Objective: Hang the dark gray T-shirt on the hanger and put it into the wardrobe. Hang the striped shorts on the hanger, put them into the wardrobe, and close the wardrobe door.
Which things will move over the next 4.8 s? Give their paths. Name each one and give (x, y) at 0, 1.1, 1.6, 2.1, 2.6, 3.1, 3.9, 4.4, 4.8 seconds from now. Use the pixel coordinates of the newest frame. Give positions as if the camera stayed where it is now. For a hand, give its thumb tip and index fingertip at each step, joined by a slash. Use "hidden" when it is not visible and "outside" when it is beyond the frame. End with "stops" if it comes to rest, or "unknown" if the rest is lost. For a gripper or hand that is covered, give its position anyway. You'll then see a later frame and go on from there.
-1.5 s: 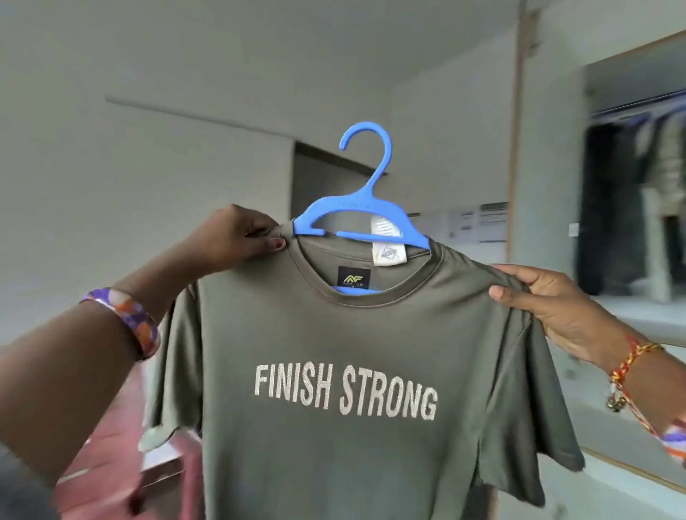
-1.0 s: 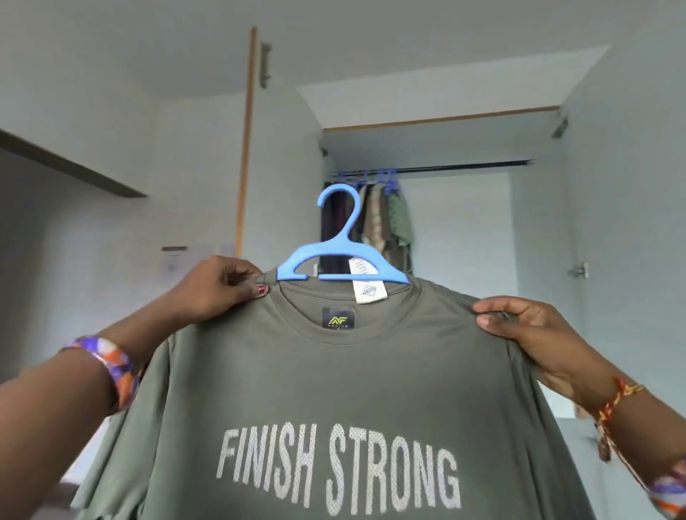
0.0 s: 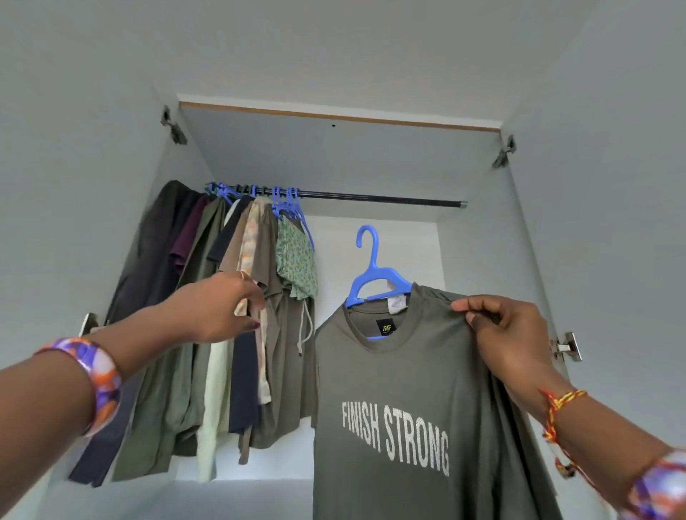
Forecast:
dark gray FINISH STRONG T-shirt: (407, 429) (337, 276) (324, 263) (313, 264) (297, 260) (283, 307) hidden hidden hidden
blue plastic hanger: (376, 274) (326, 212) (316, 209) (295, 213) (296, 214) hidden hidden hidden hidden
left hand: (262, 321)/(266, 307) (296, 218)/(296, 213) (294, 208)/(296, 207) (276, 216)/(277, 214) (256, 241)/(254, 243) (177, 344)/(179, 343) unknown
right hand: (471, 308)/(451, 302) (354, 216)/(347, 209) (334, 210)/(331, 207) (302, 211)/(302, 213) (264, 243)/(272, 226) (184, 346)/(176, 326) unknown

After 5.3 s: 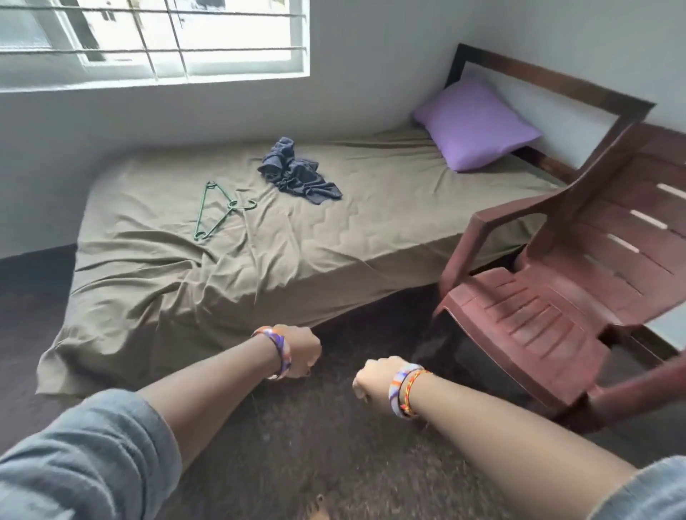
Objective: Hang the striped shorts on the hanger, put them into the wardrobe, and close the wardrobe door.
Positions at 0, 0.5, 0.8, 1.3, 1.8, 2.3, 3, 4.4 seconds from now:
blue striped shorts: (296, 175) (296, 175) (296, 175) (296, 175) (299, 179) (302, 204) (316, 225) (342, 161)
left hand: (303, 366)/(304, 362) (307, 234)/(308, 236) (297, 211)/(296, 215) (308, 189)/(321, 178) (321, 199)/(316, 207) (296, 207)/(275, 216) (303, 217)/(309, 220) (312, 71)/(324, 74)
right hand: (376, 388)/(364, 388) (354, 238)/(347, 243) (339, 204)/(333, 210) (333, 212)/(329, 217) (323, 189)/(323, 202) (326, 221)/(318, 226) (375, 233)/(369, 232) (363, 62)/(361, 70)

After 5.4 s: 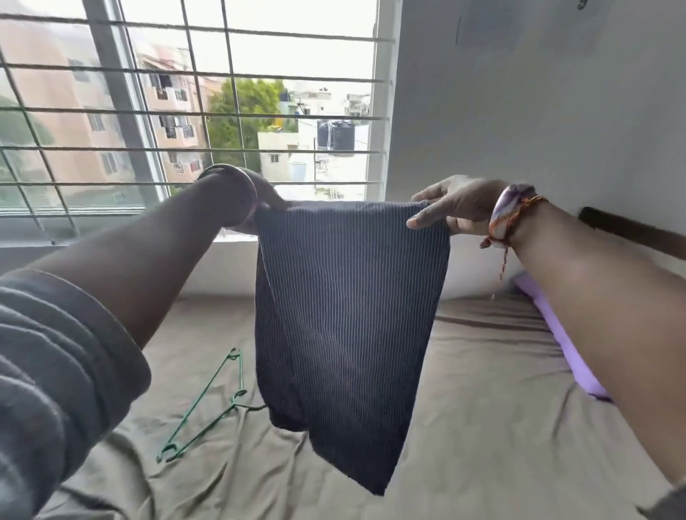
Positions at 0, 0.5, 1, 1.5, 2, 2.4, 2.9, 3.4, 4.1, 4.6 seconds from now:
blue striped shorts: (345, 327) (351, 334) (353, 311) (346, 433) (346, 433) (346, 433) (346, 433) (346, 433) (347, 429) (343, 437)
green plastic hanger: (217, 402) (217, 402) (217, 402) (217, 402) (217, 402) (220, 401) (249, 443) (303, 478) (310, 488) (357, 425)
right hand: (411, 229)/(405, 222) (395, 239)/(398, 233) (383, 301)/(385, 297) (283, 504)/(278, 503) (205, 489)/(203, 494) (221, 482)/(214, 484) (255, 469)/(254, 464) (330, 508)/(321, 502) outside/(339, 515) (386, 443)/(382, 445)

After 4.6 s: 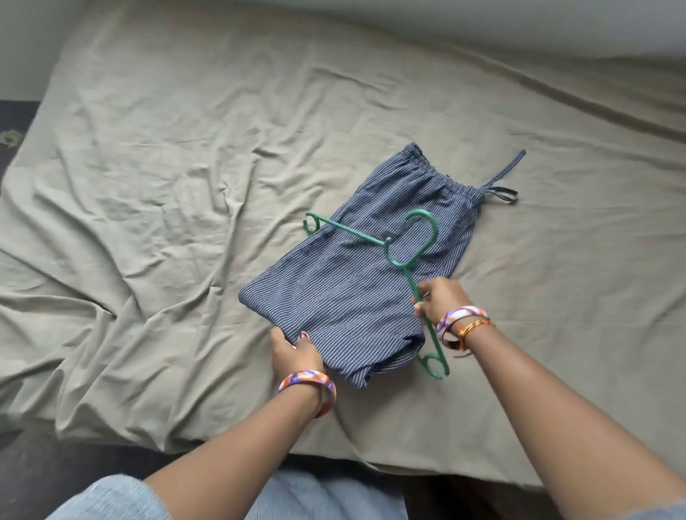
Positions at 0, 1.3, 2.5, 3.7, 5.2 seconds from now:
blue striped shorts: (364, 273) (669, 420) hidden hidden hidden

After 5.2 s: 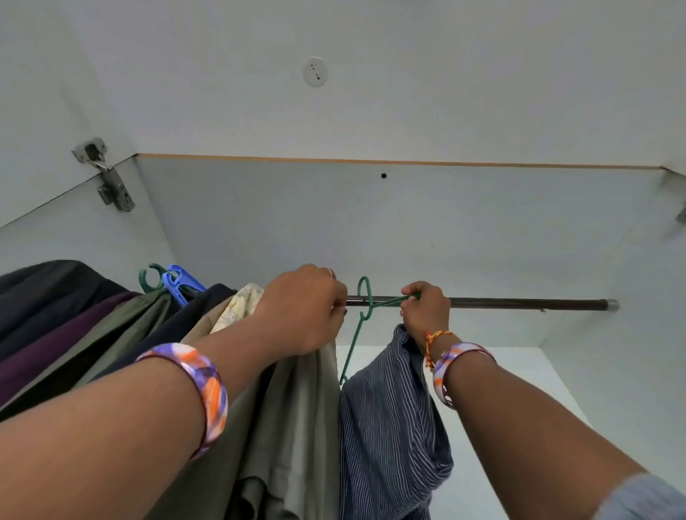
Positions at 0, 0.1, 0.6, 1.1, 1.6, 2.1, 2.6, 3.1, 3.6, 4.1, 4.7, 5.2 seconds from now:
blue striped shorts: (391, 434) (390, 435) (370, 444) (358, 459) (360, 467) (358, 467) (345, 438) stops
green plastic hanger: (370, 322) (369, 321) (359, 313) (348, 306) (344, 311) stops
left hand: (344, 293)/(343, 298) (347, 297)/(344, 303) (315, 336)/(302, 303) (313, 364)/(306, 352) (303, 358)/(293, 361) (303, 375)/(299, 380) outside unknown
right hand: (412, 306)/(396, 294) (406, 306)/(395, 295) (359, 314)/(354, 313) (326, 321)/(336, 313) (324, 339)/(320, 323) (319, 392)/(309, 382) outside unknown

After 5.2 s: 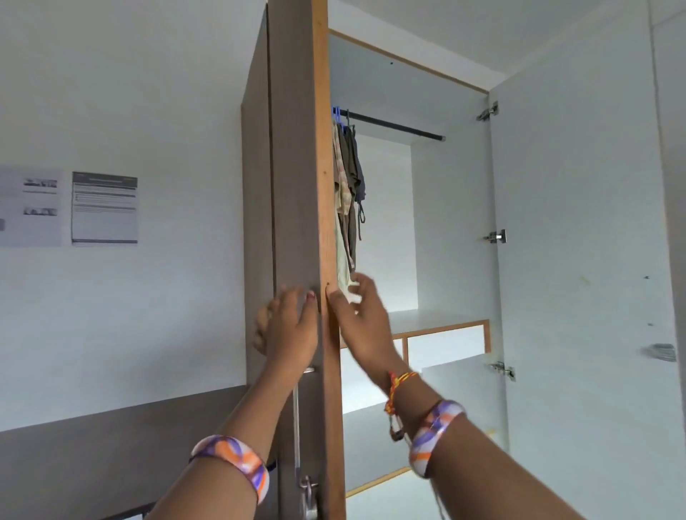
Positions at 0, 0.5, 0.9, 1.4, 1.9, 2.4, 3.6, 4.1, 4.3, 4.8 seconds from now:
left wooden wardrobe door with padlock: (303, 257) (330, 263) (352, 276) (348, 292) (336, 289) (324, 292) hidden hidden hidden hidden
right wardrobe door with white inner face: (587, 268) (587, 268) (587, 268) (587, 268) (587, 268) (587, 268) (587, 268) (587, 268) (578, 275) (567, 281)
left hand: (306, 293)/(302, 286) (361, 310)/(342, 286) (433, 310)/(404, 292) (445, 326)/(429, 306) (422, 333)/(410, 304) (406, 326)/(394, 300) (554, 306)/(550, 300) (615, 305)/(612, 293) (613, 304)/(608, 292) (610, 293)/(590, 273)
right hand: (331, 281)/(340, 274) (385, 297)/(367, 313) (442, 307)/(440, 302) (465, 294)/(457, 296) (433, 303)/(435, 298) (408, 308)/(418, 298) (586, 295)/(601, 283) (654, 286)/(678, 283) (662, 284)/(668, 290) (643, 288)/(634, 299)

